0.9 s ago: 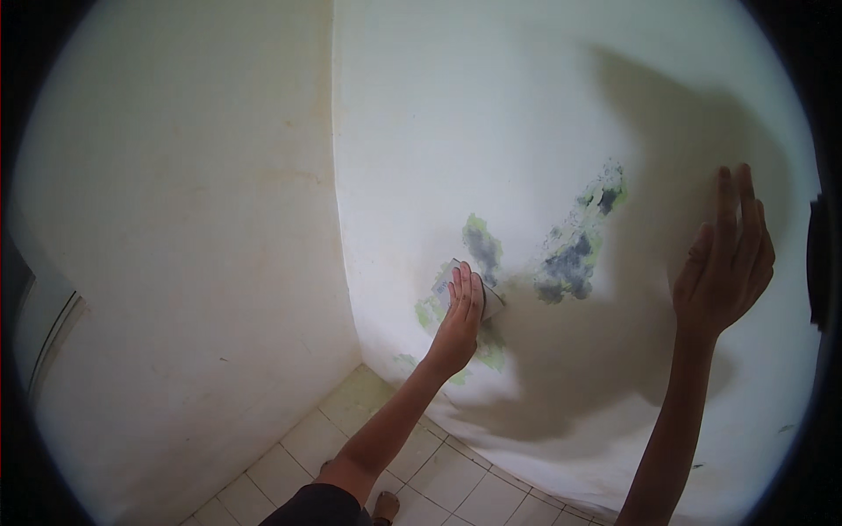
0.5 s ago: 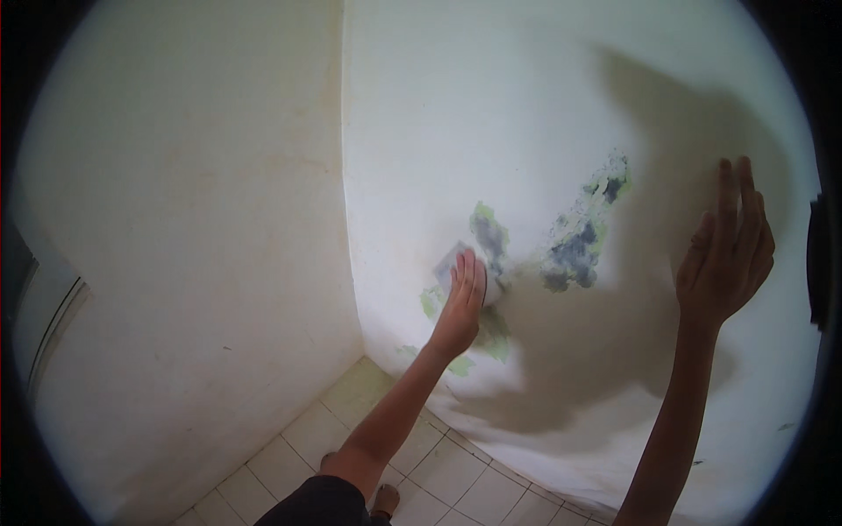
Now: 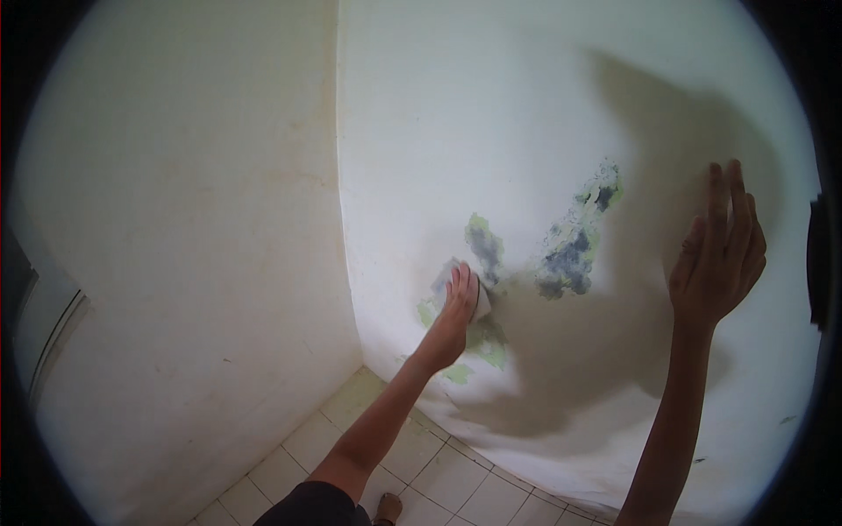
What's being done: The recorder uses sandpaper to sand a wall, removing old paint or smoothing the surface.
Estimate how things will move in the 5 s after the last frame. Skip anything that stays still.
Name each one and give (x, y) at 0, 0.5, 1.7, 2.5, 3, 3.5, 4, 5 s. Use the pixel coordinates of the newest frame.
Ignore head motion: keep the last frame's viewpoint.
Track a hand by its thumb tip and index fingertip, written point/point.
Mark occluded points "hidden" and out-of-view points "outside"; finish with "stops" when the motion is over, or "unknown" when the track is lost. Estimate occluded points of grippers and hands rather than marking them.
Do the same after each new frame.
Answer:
folded sandpaper sheet: (464, 288) (473, 302) (492, 280) (509, 263) (463, 281) (475, 275) (463, 287) (412, 311)
left hand: (455, 317)/(473, 268) (467, 322)/(467, 275) (493, 313)/(473, 272) (526, 291)/(497, 257) (483, 299)/(448, 275) (496, 298)/(458, 272) (485, 305)/(452, 289) (440, 319)/(412, 306)

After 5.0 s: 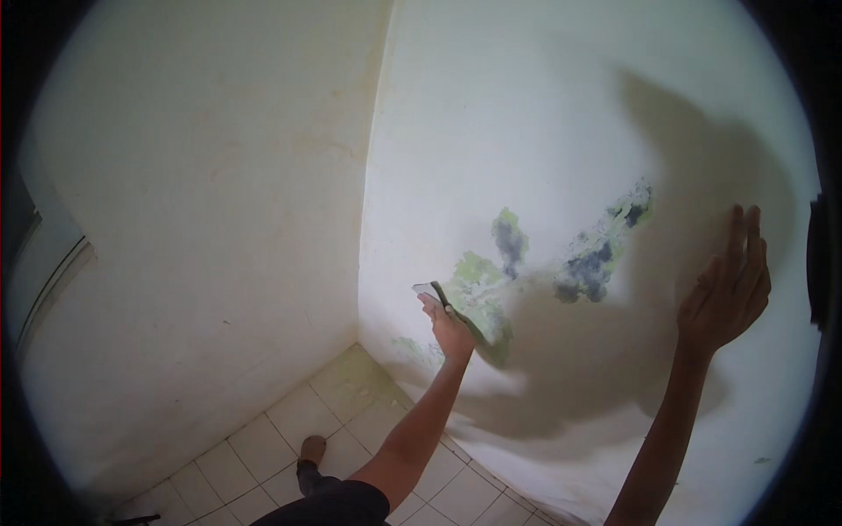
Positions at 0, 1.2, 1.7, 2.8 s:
folded sandpaper sheet: (432, 297) (503, 292) (503, 298) (459, 285)
left hand: (458, 309)/(433, 292) (499, 318)/(481, 292) (499, 321)/(481, 294) (482, 309)/(460, 278)

